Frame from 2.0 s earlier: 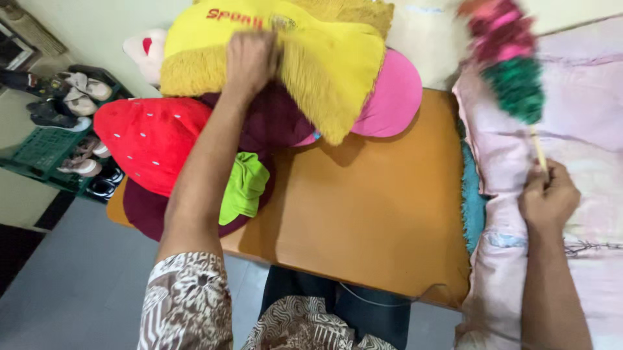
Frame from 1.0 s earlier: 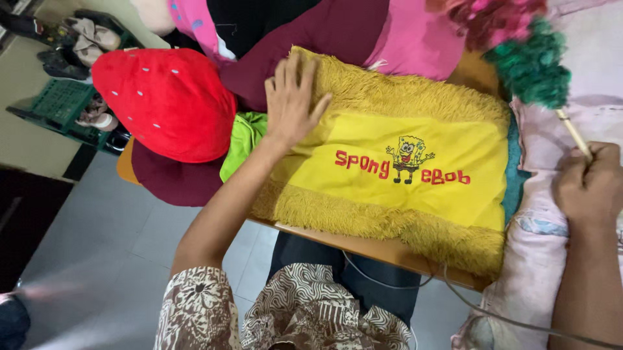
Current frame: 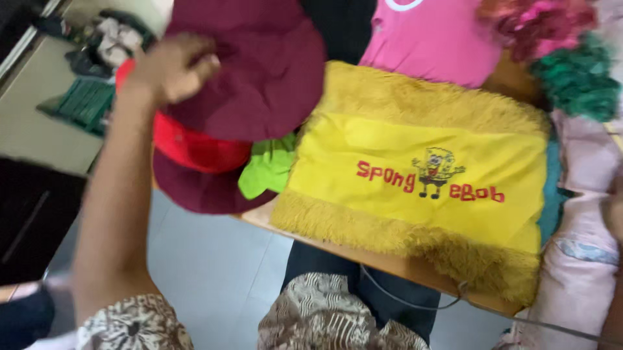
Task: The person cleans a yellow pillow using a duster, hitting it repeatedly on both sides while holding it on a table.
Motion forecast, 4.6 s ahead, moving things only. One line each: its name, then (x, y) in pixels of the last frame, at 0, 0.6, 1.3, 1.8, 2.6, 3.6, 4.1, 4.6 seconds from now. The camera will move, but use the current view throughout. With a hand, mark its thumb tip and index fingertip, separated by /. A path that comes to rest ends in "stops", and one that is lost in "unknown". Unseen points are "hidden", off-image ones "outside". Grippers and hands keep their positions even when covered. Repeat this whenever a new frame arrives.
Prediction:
yellow SpongeBob pillow: (414, 175) (414, 175) (414, 175) (424, 177) (415, 159) (409, 136) (414, 135) (408, 143)
pink and green feather duster: hidden (569, 68) outside (580, 137) (559, 64) (488, 153) (395, 189) (482, 96)
large maroon padded cushion: (248, 60) (226, 45) stops
left hand: (214, 64)/(205, 39) (403, 101)/(405, 67) (401, 101)/(386, 88) (403, 97)/(387, 87) (405, 84)/(393, 47) (357, 65)/(347, 50) (324, 68)/(312, 64) (322, 61)/(309, 63)

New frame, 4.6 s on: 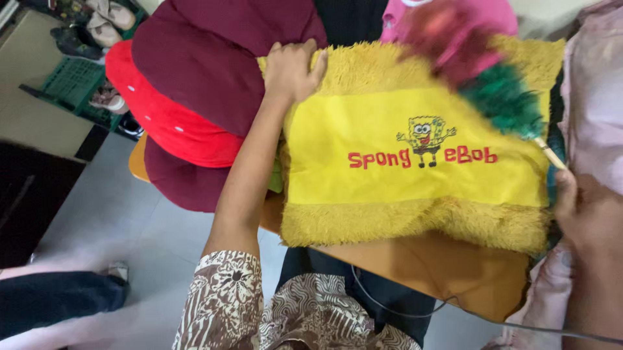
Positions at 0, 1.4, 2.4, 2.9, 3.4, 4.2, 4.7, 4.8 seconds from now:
pink and green feather duster: (494, 92) (444, 122) (430, 125) (446, 118) (412, 140) (456, 109) (421, 138) (435, 152)
left hand: (324, 55)/(311, 56) (323, 46)/(307, 55) (318, 59)/(310, 49) (318, 54)/(306, 61) (318, 56)/(311, 45) (321, 51)/(316, 47) (356, 63)/(327, 62) (363, 55)/(334, 54)
right hand: (559, 186)/(564, 197) (522, 183)/(532, 185) (510, 182)/(518, 190) (524, 179)/(537, 195) (492, 188)/(502, 193) (520, 175)/(527, 189) (510, 205)/(522, 208) (529, 225)/(536, 229)

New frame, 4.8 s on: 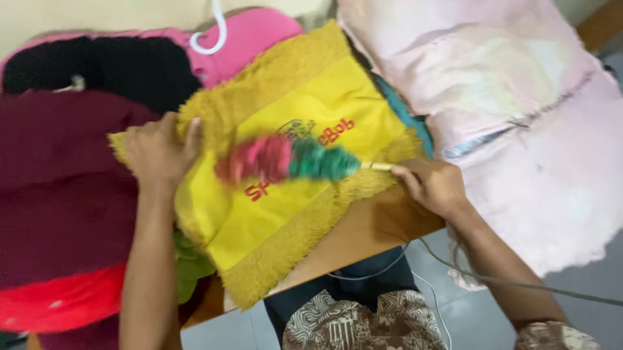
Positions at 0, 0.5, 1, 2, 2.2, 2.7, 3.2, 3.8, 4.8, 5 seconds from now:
pink and green feather duster: (307, 160) (333, 141) (291, 202) (324, 137) (321, 143) (319, 147) (395, 90) (346, 116) (348, 107) (317, 140)
left hand: (197, 122)/(173, 134) (184, 119)/(177, 123) (182, 132)/(179, 127) (187, 135)/(178, 139) (251, 146)/(233, 125) (251, 145)/(233, 119) (246, 139)/(231, 115) (234, 144)/(221, 121) (236, 140)/(224, 116) (236, 140)/(222, 115)
right hand: (398, 172)/(404, 171) (415, 200)/(409, 193) (395, 213)/(384, 206) (407, 181)/(408, 178) (397, 185)/(396, 176) (407, 185)/(403, 180) (422, 173)/(419, 173) (400, 176)/(399, 171) (399, 171)/(398, 167) (386, 184)/(383, 184)

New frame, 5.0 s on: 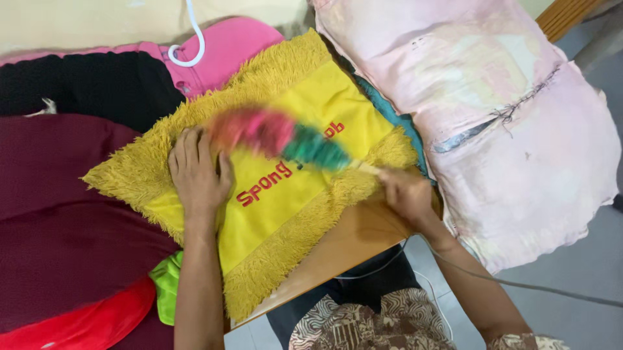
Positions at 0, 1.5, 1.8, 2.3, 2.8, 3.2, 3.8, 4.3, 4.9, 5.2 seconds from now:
yellow SpongeBob pillow: (277, 165) (277, 165) (277, 165) (272, 171) (267, 170) (275, 166) (269, 185) (269, 184) (264, 182) (259, 186)
pink and green feather duster: (307, 144) (313, 133) (339, 60) (282, 161) (280, 154) (276, 137) (290, 191) (253, 166) (270, 190) (279, 231)
left hand: (223, 153)/(206, 130) (215, 164)/(199, 143) (202, 167)/(193, 149) (129, 166)/(123, 159) (131, 168)/(123, 161) (138, 174)/(122, 168) (120, 174)/(82, 172) (109, 195)/(85, 197) stops
right hand: (381, 182)/(379, 181) (381, 177)/(382, 183) (420, 126)/(417, 124) (349, 142)/(353, 135) (353, 129)/(360, 122) (343, 122)/(353, 117) (343, 155)/(342, 146) (327, 152)/(323, 148) (335, 150)/(335, 151) (330, 166)/(329, 163)

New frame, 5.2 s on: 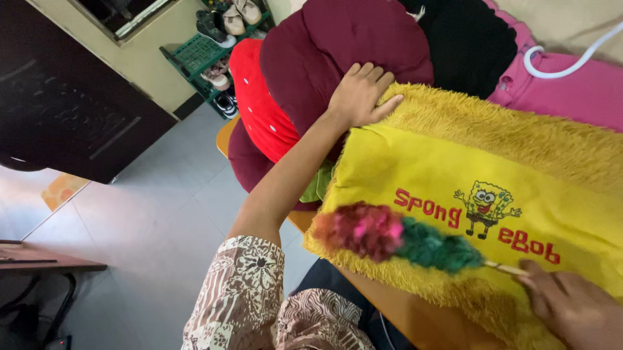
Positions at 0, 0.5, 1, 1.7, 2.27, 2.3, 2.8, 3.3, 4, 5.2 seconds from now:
yellow SpongeBob pillow: (472, 209) (471, 205) (472, 206) (476, 207) (481, 203) (481, 198) stops
pink and green feather duster: (423, 245) (503, 188) (507, 187) (559, 171) (471, 201) (468, 204) (561, 175) (489, 213) (535, 173) (602, 187)
left hand: (399, 96)/(386, 81) (399, 98)/(385, 83) (398, 97)/(385, 81) (397, 94)/(388, 79) (442, 111)/(443, 87) (447, 116)/(451, 91) (451, 121)/(456, 97) (454, 118)/(458, 99) (453, 131)/(458, 107) (460, 118)/(461, 92)
right hand: (541, 274)/(542, 271) (561, 254)/(564, 254) (574, 264)/(577, 265) outside (595, 273)/(601, 265) (588, 276)/(595, 265) outside (599, 267)/(603, 285) (601, 252)/(610, 262) (606, 291)/(604, 294)

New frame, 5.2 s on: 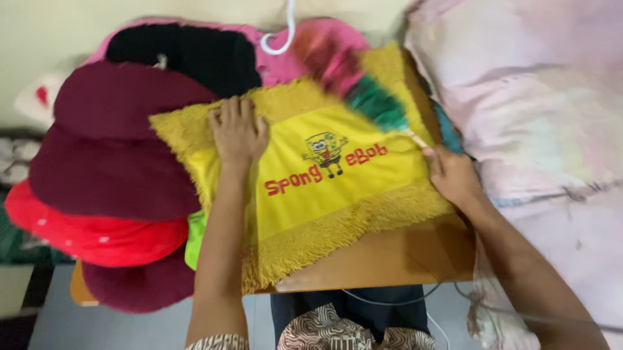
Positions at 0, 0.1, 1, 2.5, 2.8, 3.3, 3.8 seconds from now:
yellow SpongeBob pillow: (316, 163) (316, 163) (316, 163) (316, 163) (327, 148) (330, 173) (330, 164)
pink and green feather duster: (370, 99) (365, 102) (389, 81) (416, 64) (395, 97) (448, 51) (374, 115)
left hand: (261, 118)/(245, 101) (260, 120)/(243, 103) (259, 119)/(247, 105) (314, 131)/(297, 99) (370, 212)/(379, 181) (368, 239)/(370, 206) (334, 194)/(331, 177)
right hand: (421, 157)/(423, 158) (421, 155)/(427, 161) (432, 142)/(438, 152) (452, 153)/(454, 141) (464, 178)/(467, 155) (504, 195)/(505, 161) (443, 173)/(429, 150)

